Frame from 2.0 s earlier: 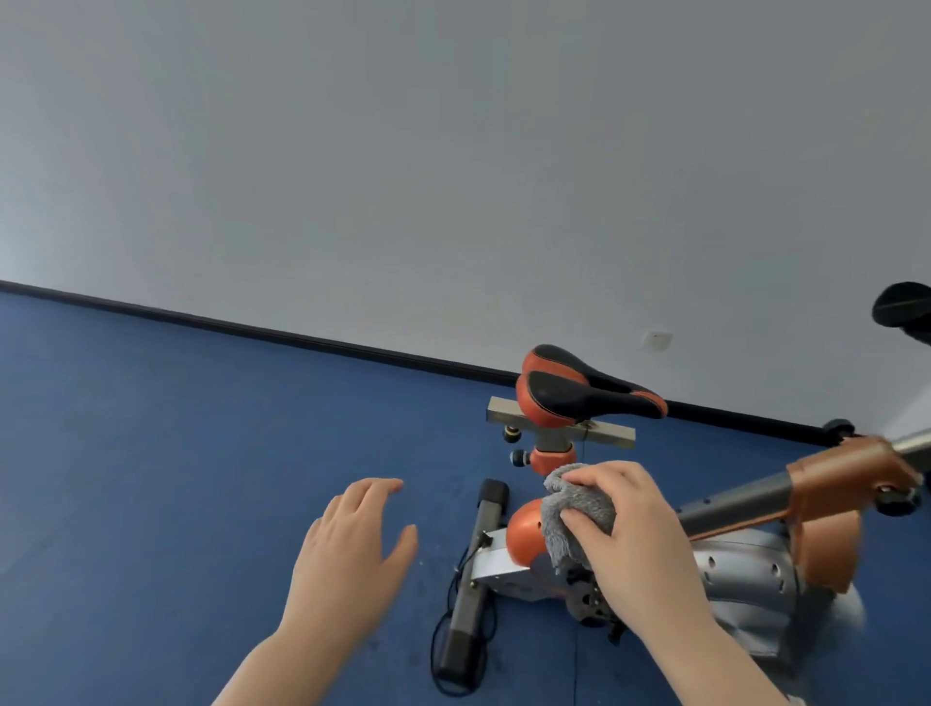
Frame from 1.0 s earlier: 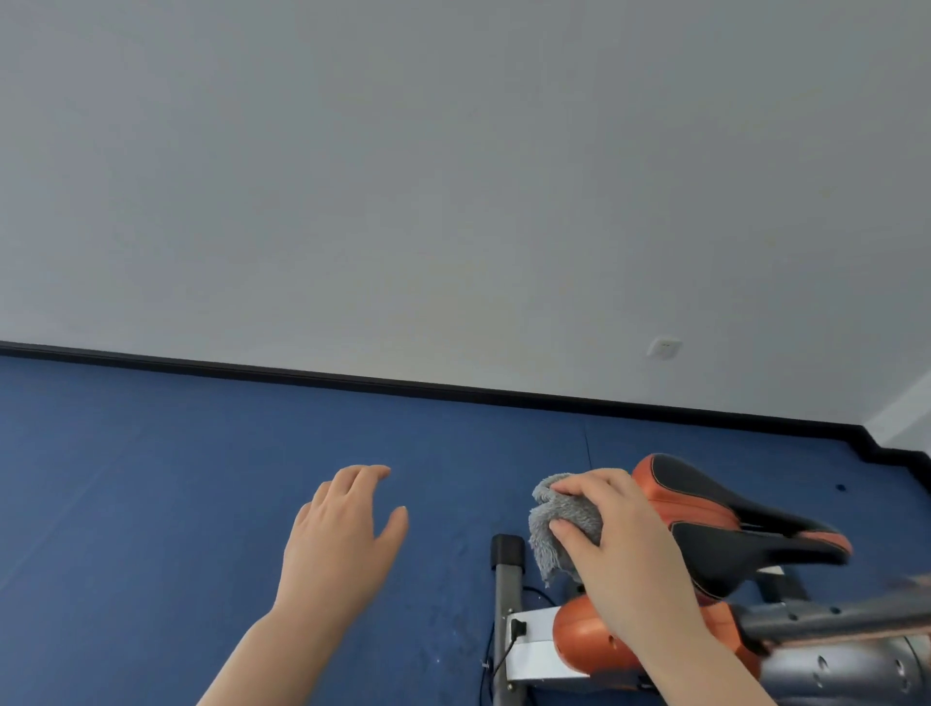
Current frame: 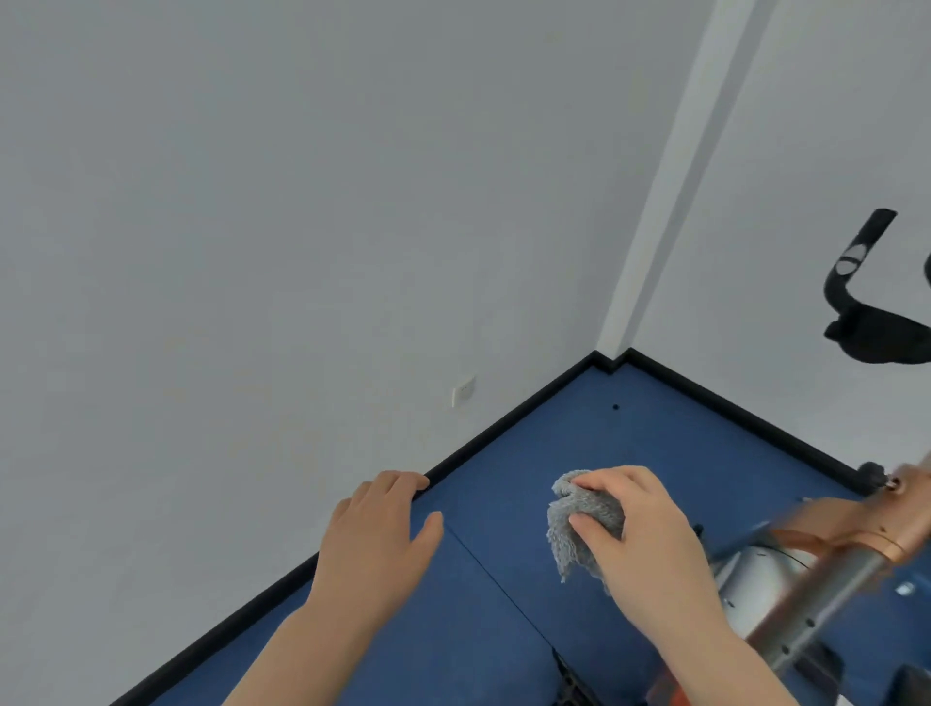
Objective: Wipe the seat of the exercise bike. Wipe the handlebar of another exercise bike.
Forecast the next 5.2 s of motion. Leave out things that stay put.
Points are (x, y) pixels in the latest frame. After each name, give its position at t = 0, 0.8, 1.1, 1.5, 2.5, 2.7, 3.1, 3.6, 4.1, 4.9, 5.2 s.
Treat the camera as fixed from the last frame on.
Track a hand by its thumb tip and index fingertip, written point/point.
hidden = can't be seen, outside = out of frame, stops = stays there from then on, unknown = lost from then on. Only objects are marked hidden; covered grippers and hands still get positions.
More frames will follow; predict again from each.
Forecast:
gray cloth: (580, 521) (602, 314) (687, 317) (786, 308) (893, 318) (880, 305) (869, 296) (861, 312) (883, 338) (929, 321) (918, 334)
left hand: (435, 499)/(431, 470) (539, 294)/(547, 285) (619, 290)/(631, 280) (719, 290)/(733, 282) (855, 298)/(876, 296) (849, 291)/(864, 305) (839, 297)/(859, 306) (837, 286)/(863, 298) (857, 298)/(885, 298) (866, 295)/(880, 306) (866, 295)/(884, 304)
right hand: (573, 514)/(566, 487) (603, 311)/(604, 295) (688, 316)/(691, 299) (785, 307)/(793, 290) (901, 330)/(894, 321) (892, 307)/(888, 302) (877, 296)/(882, 287) (851, 314)/(860, 302) (889, 366)/(876, 343) (928, 315)/(930, 318) (920, 326)/(926, 328)

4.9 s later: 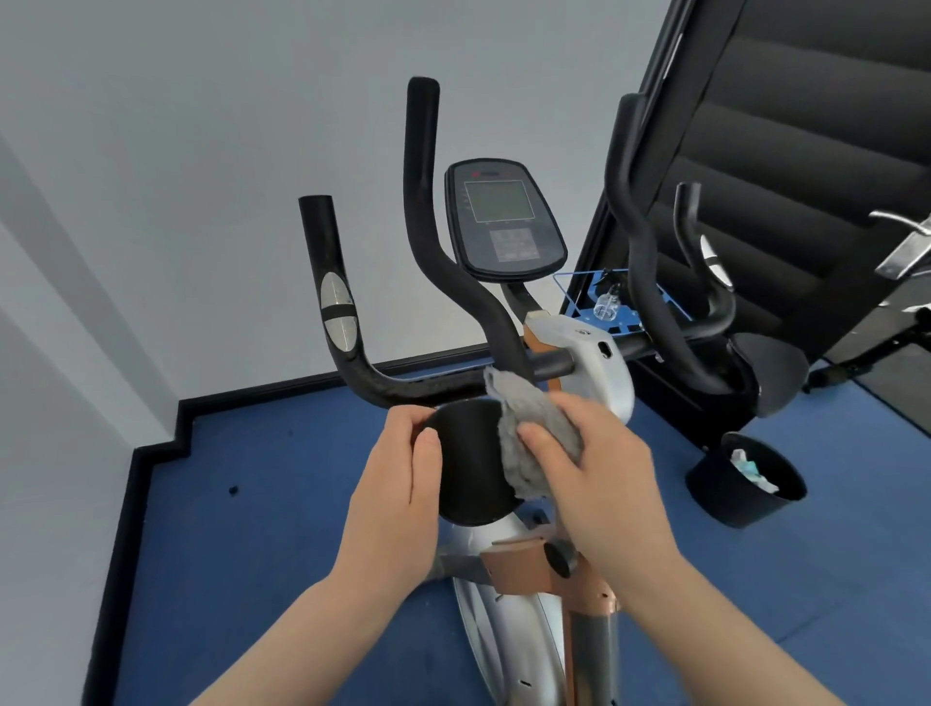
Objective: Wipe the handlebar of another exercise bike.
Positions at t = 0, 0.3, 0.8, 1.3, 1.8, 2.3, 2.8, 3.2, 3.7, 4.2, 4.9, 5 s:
gray cloth: (528, 428) (544, 475) (447, 482) (521, 371) (512, 359) (500, 336) (495, 327) (471, 292) (440, 265) (412, 206) (409, 92) (408, 108)
left hand: (427, 430)/(454, 430) (427, 428)/(458, 428) (396, 439)/(443, 438) (454, 407)/(470, 371) (445, 407)/(468, 374) (441, 410)/(459, 373) (454, 427)/(440, 359) (422, 332)/(417, 291) (371, 239)/(353, 189) (357, 237)/(338, 195) stops
right hand: (522, 422)/(520, 413) (539, 465)/(535, 446) (453, 523)/(440, 490) (535, 378)/(520, 351) (516, 348)/(517, 318) (501, 327)/(503, 299) (497, 326)/(498, 300) (475, 286)/(477, 260) (441, 256)/(442, 235) (411, 192)/(412, 174) (420, 77)/(397, 34) (415, 93)/(389, 66)

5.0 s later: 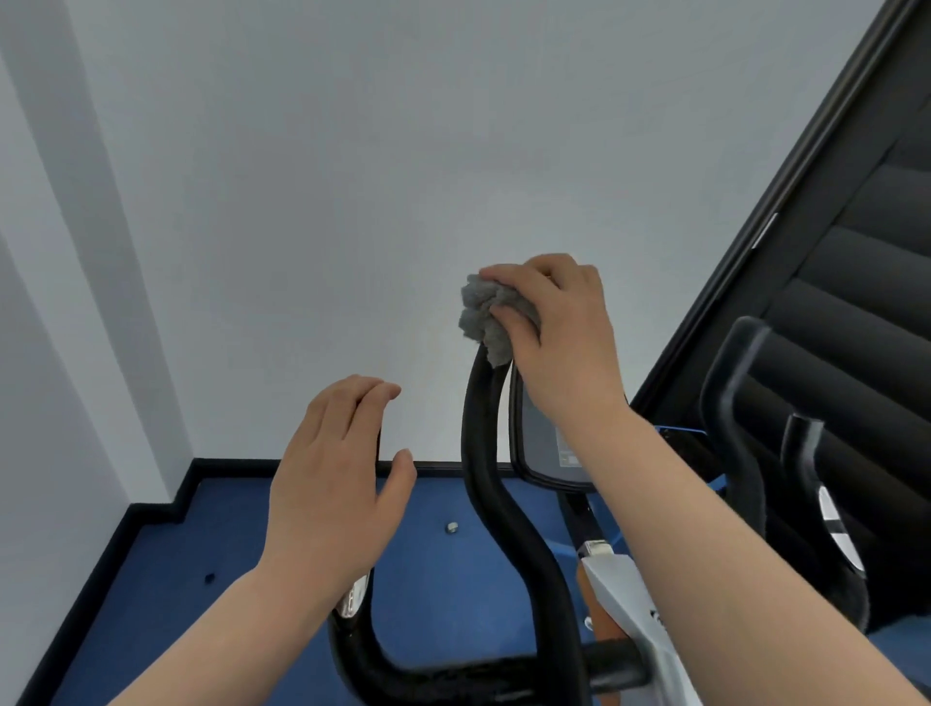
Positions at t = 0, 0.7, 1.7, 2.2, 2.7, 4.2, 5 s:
gray cloth: (493, 314) (525, 374) (473, 350) (478, 448) (486, 505) (614, 659) (604, 669)
left hand: (398, 453)/(392, 396) (393, 449)/(391, 395) (394, 452)/(390, 395) (384, 456)/(387, 394) (399, 461)/(390, 390) outside/(502, 624) outside/(512, 640)
right hand: (505, 301)/(482, 270) (530, 360)/(514, 346) (477, 346)/(480, 324) (484, 458)/(471, 436) (494, 537)/(480, 510) (606, 683)/(587, 644) (619, 663)/(583, 633)

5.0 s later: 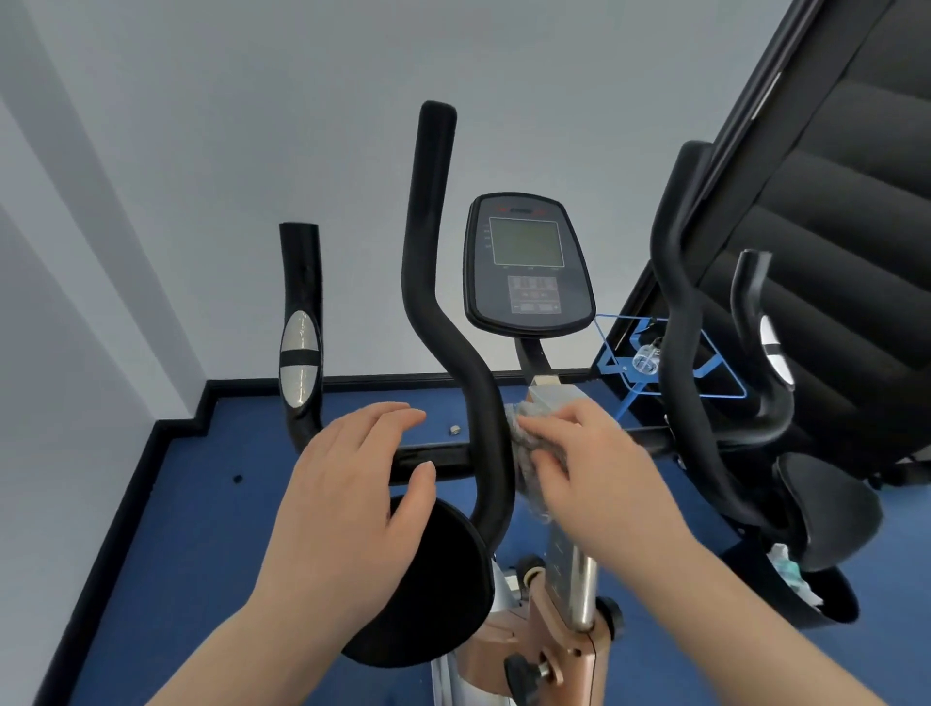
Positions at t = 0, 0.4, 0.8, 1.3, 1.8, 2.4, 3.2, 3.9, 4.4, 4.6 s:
gray cloth: (527, 444) (414, 454) (365, 469) (333, 463) (299, 439) (274, 281) (290, 250) (306, 368) (375, 463) (330, 463)
left hand: (431, 461)/(435, 409) (380, 512)/(348, 411) (364, 521)/(300, 405) (364, 519)/(289, 402) (264, 428)/(268, 352) (228, 269)/(262, 221) (223, 241)/(266, 200) (273, 327)/(307, 264) (295, 346)/(319, 287) (296, 348)/(319, 289)
right hand: (538, 437)/(511, 420) (440, 460)/(432, 450) (387, 486)/(372, 467) (317, 473)/(315, 437) (283, 442)/(307, 419) (278, 303)/(276, 285) (296, 235)/(293, 217) (300, 339)/(316, 378) (376, 456)/(381, 453) (326, 454)/(360, 463)

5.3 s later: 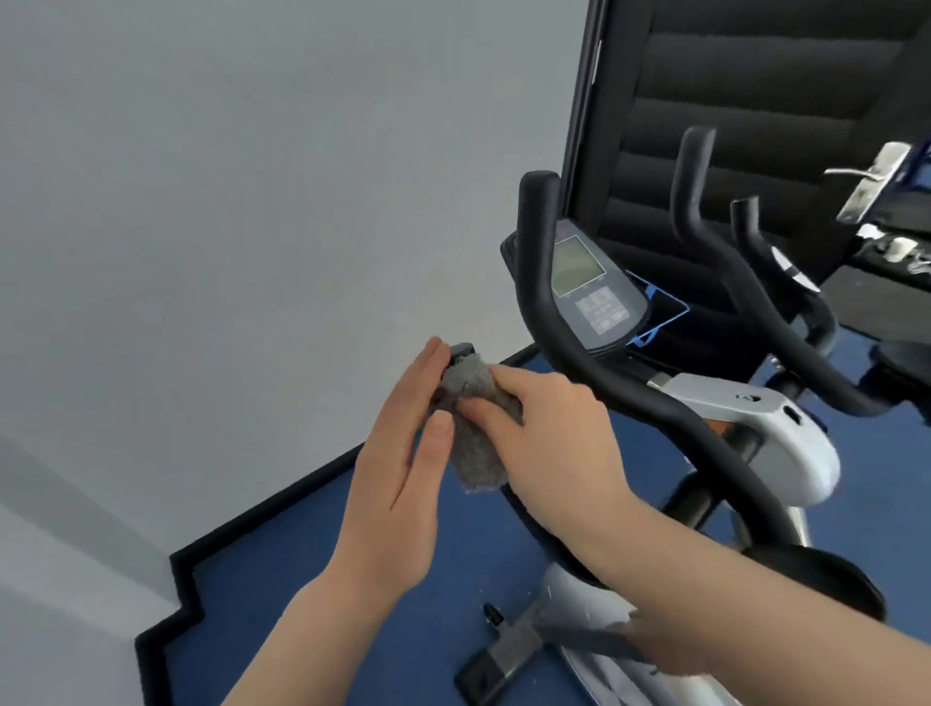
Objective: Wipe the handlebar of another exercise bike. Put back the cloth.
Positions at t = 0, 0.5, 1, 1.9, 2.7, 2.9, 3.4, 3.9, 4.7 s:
gray cloth: (476, 415) (502, 438) (569, 559) outside hidden hidden hidden hidden outside
left hand: (444, 411)/(445, 344) (477, 459)/(472, 374) (529, 581)/(516, 474) outside unknown
right hand: (463, 391)/(461, 399) (488, 474)/(485, 429) (594, 603)/(609, 535) outside unknown

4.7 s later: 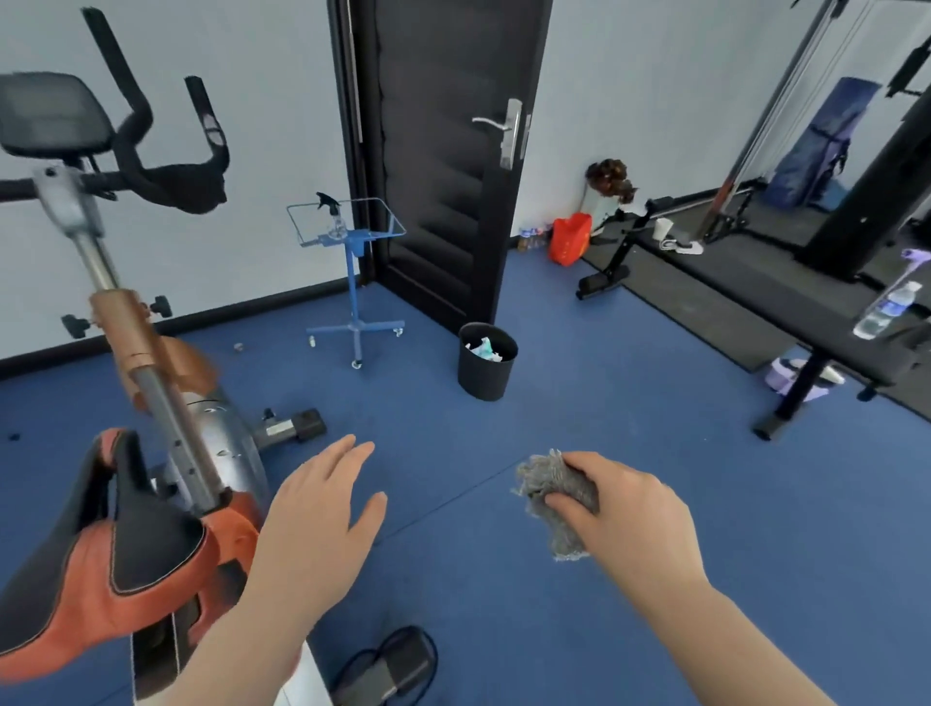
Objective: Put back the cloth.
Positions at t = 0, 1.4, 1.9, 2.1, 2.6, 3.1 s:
gray cloth: (554, 498) (426, 173) (395, 158) (381, 168) (356, 208) (354, 224)
left hand: (381, 495)/(369, 443) (371, 180)/(359, 168) (358, 161)/(348, 156) (351, 172)/(342, 169) (323, 197)/(318, 197) (320, 208)/(315, 208)
right hand: (549, 488)/(557, 463) (423, 171)/(423, 165) (393, 158)/(397, 150) (382, 167)/(384, 161) (357, 208)/(359, 203) (354, 225)/(358, 223)

